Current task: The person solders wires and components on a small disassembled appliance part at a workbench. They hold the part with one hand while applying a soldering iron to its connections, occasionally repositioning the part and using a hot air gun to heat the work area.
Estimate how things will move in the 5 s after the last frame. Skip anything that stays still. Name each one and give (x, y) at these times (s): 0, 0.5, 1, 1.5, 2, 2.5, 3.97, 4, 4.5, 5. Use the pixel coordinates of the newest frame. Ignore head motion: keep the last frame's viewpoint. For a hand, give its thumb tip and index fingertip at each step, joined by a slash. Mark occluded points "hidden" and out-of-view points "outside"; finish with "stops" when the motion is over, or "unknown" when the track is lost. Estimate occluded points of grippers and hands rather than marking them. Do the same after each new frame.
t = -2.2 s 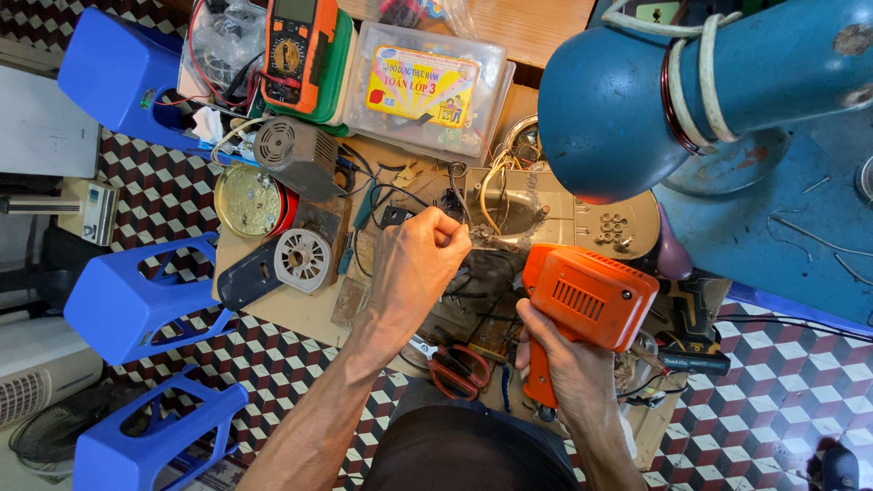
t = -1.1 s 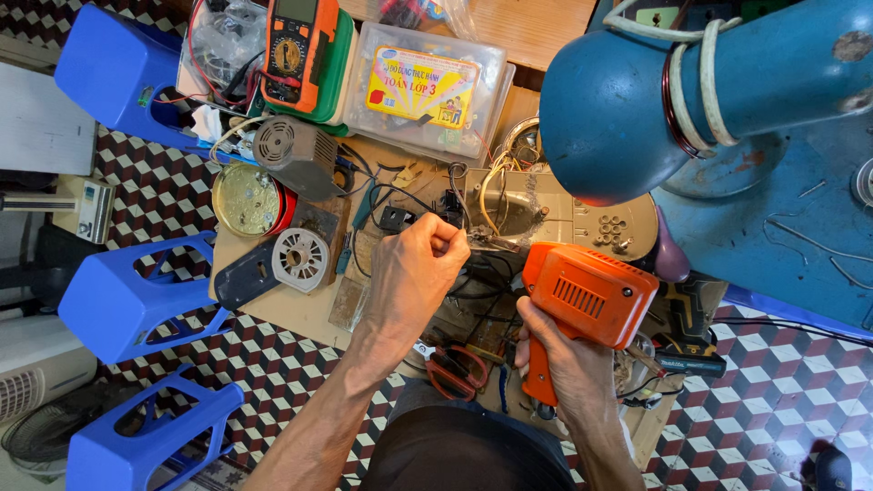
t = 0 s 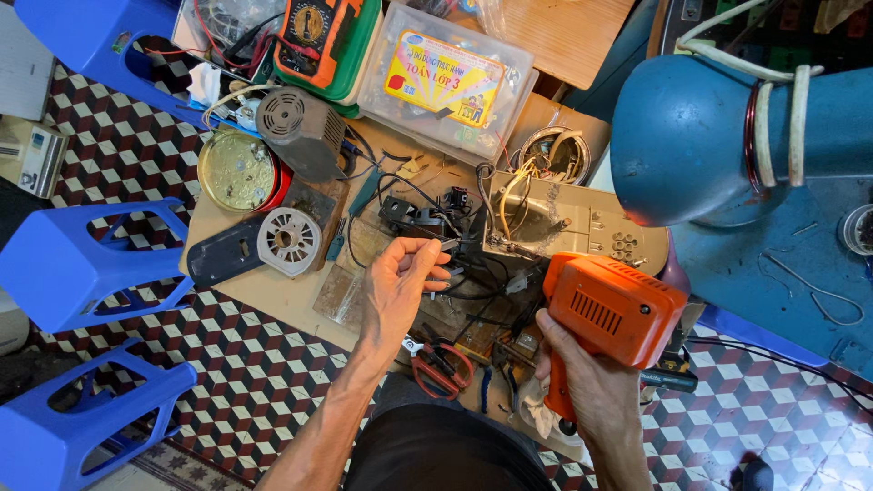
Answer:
orange soldering gun: (607, 311) (610, 318) (616, 315) (638, 307) (672, 326) (726, 424) (620, 326) (620, 327) (616, 322) (613, 334)
beige appliance housing with wires: (576, 225) (576, 225) (576, 225) (576, 225) (576, 225) (576, 225) (582, 228) (583, 228) (592, 234) (593, 243)
small black sleeve piece: (449, 244) (449, 244) (445, 244) (448, 251) (436, 143) (630, 227) (441, 116) stops
left hand: (431, 246)/(437, 249) (429, 246)/(437, 249) (427, 246)/(435, 250) (426, 249)/(435, 253) (422, 130)/(427, 134) (606, 219)/(605, 207) (516, 249)/(508, 160) (515, 248)/(511, 166) (518, 249)/(505, 196) (518, 257)/(501, 212)
right hand: (545, 319)/(544, 315) (545, 324)/(545, 322) (549, 326)/(550, 323) (570, 317)/(570, 317) (607, 318)/(597, 316) (669, 383)/(657, 373) (558, 343)/(555, 322) (558, 348)/(555, 320) (564, 347)/(553, 333) (568, 369)/(563, 350)

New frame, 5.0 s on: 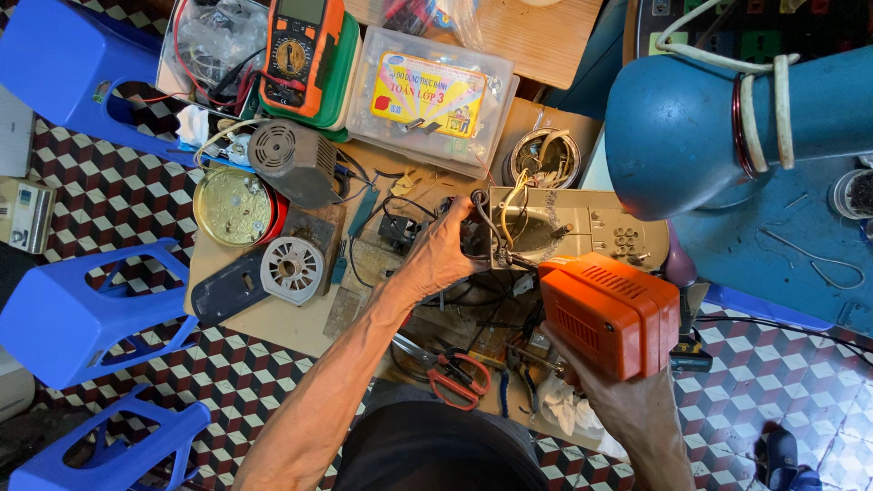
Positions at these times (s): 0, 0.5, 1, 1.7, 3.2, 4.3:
orange soldering gun: (607, 315) (610, 315) (765, 435) outside outside outside
orange-handled soldering iron: (562, 384) (562, 384) (562, 384) (562, 384) (711, 410) (642, 304)
beige appliance housing with wires: (576, 228) (580, 237) (578, 248) (551, 240) (572, 222) (582, 228)
left hand: (505, 250)/(483, 209) (512, 260)/(488, 207) (505, 269)/(488, 215) (467, 278)/(452, 194) (474, 278)/(452, 240) (522, 256)/(490, 192)
right hand: (568, 356)/(561, 337) (568, 352)/(561, 321) (664, 398)/(679, 389) outside (681, 378)/(685, 367) (603, 277)/(629, 272)

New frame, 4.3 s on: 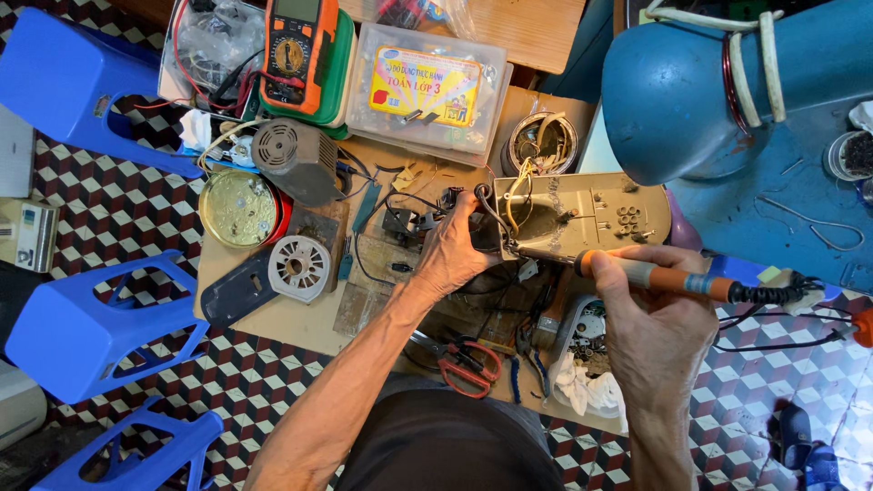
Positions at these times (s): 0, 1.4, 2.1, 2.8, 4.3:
orange-handled soldering iron: (638, 274) (623, 313) (638, 277) (637, 295) (660, 284)
left hand: (524, 247)/(489, 187) (510, 252)/(484, 200) (508, 255)/(482, 206) (512, 257)/(484, 208) (502, 226)/(467, 217)
right hand: (603, 259)/(628, 253) (582, 299)/(605, 285) (599, 269)/(619, 255) (604, 290)/(623, 273) (638, 273)/(647, 263)

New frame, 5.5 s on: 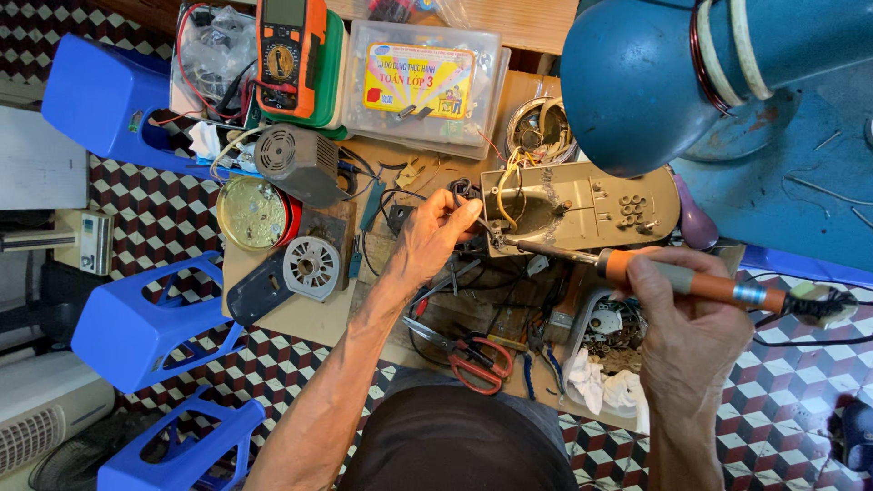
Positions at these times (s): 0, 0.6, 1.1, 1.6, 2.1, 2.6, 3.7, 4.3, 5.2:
orange-handled soldering iron: (662, 276) (647, 238) (652, 251) (646, 262) (649, 262) (652, 261) (646, 260) (645, 269) (635, 312)
left hand: (477, 199)/(472, 210) (465, 208)/(462, 218) (464, 213)/(461, 223) (463, 216)/(460, 225) (463, 214)/(462, 223) (466, 214)/(462, 223) (468, 212)/(465, 223) (467, 213)/(465, 224) (459, 220)/(457, 229)
right hand: (641, 263)/(651, 250) (630, 219)/(625, 229) (640, 232)/(632, 239) (634, 243)/(629, 252) (635, 240)/(628, 247) (642, 239)/(635, 246) (639, 241)/(635, 246) (637, 249)/(636, 253) (607, 312)/(625, 290)

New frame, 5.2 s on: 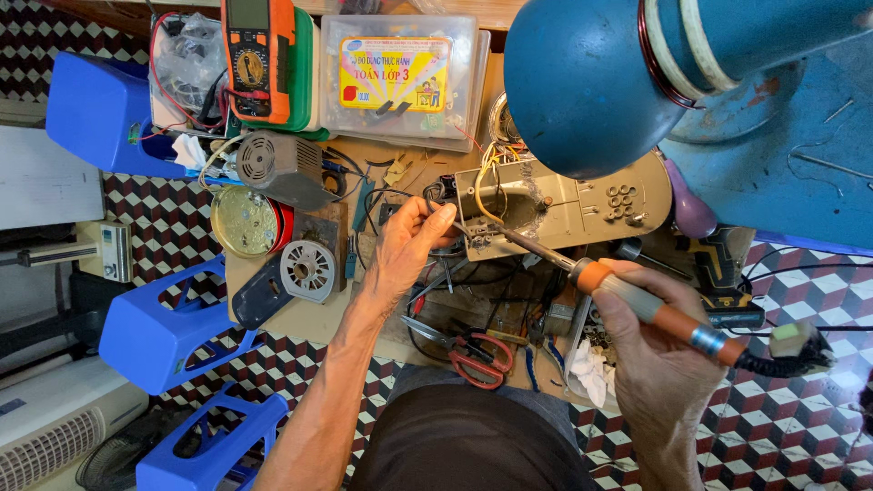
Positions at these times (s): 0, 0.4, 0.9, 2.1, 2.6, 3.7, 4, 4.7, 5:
orange-handled soldering iron: (630, 299) (579, 313) (552, 305) outside (744, 417) (587, 338) stops
looped length of solder wire: (835, 166) (835, 166) (835, 166) (835, 166) (835, 166) outside outside (609, 236) (582, 221)
small black sleeve piece: (385, 108) (385, 108) (385, 108) (471, 172) (421, 253) (437, 247) (481, 215) (485, 212) (492, 220)
left hand: (449, 208)/(450, 217) (455, 202)/(455, 210) (410, 158)/(427, 185) (458, 183)/(460, 175) (413, 273)/(413, 263) (434, 277)/(451, 267) (471, 249)/(461, 224) (468, 222)/(466, 200) (476, 228)/(471, 212)
right hand: (605, 298)/(624, 274) (580, 307)/(594, 278) (587, 294)/(598, 274) (733, 340)/(756, 314) (651, 281)/(642, 281) outside outside (556, 217)/(542, 205) (549, 227)/(545, 208)

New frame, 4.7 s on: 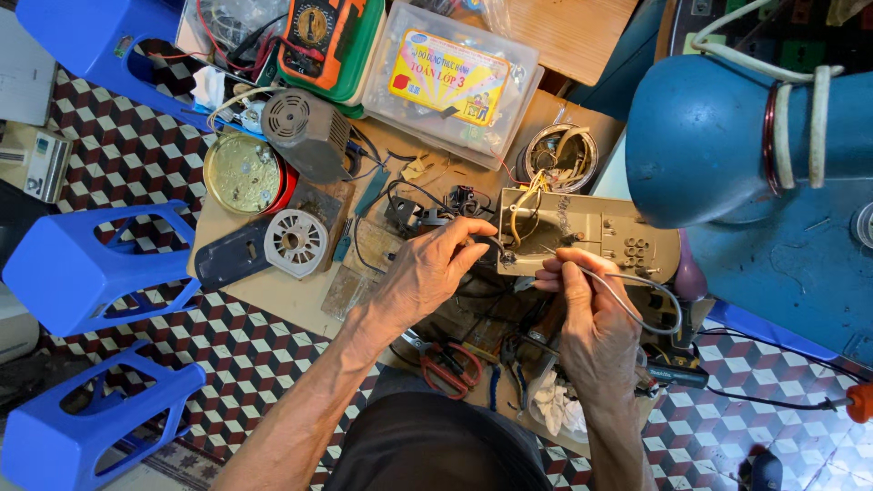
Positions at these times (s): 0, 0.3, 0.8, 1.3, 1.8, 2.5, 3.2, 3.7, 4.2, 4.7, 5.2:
looped length of solder wire: (641, 303) (629, 288) (607, 279) (590, 273) (562, 241) (555, 241) (547, 225) (548, 220) (545, 228) (532, 224) (537, 219)
left hand: (484, 249)/(488, 228) (489, 255)/(488, 240) (491, 261)/(489, 246) (491, 263)/(490, 249) (491, 261)/(489, 247) (491, 278)/(503, 243) (493, 264)/(502, 235) (488, 261)/(501, 231) (488, 259)/(501, 231) (488, 258)/(505, 226) (488, 254)/(509, 227)
right hand: (569, 266)/(557, 253) (561, 274)/(561, 256) (538, 272)/(551, 270) (532, 271)/(544, 265) (522, 261)/(535, 253) (515, 257)/(527, 248) (523, 248)/(528, 235) (519, 241)/(527, 235) (520, 251)/(527, 242) (509, 249)/(514, 238) (511, 246)/(510, 229)

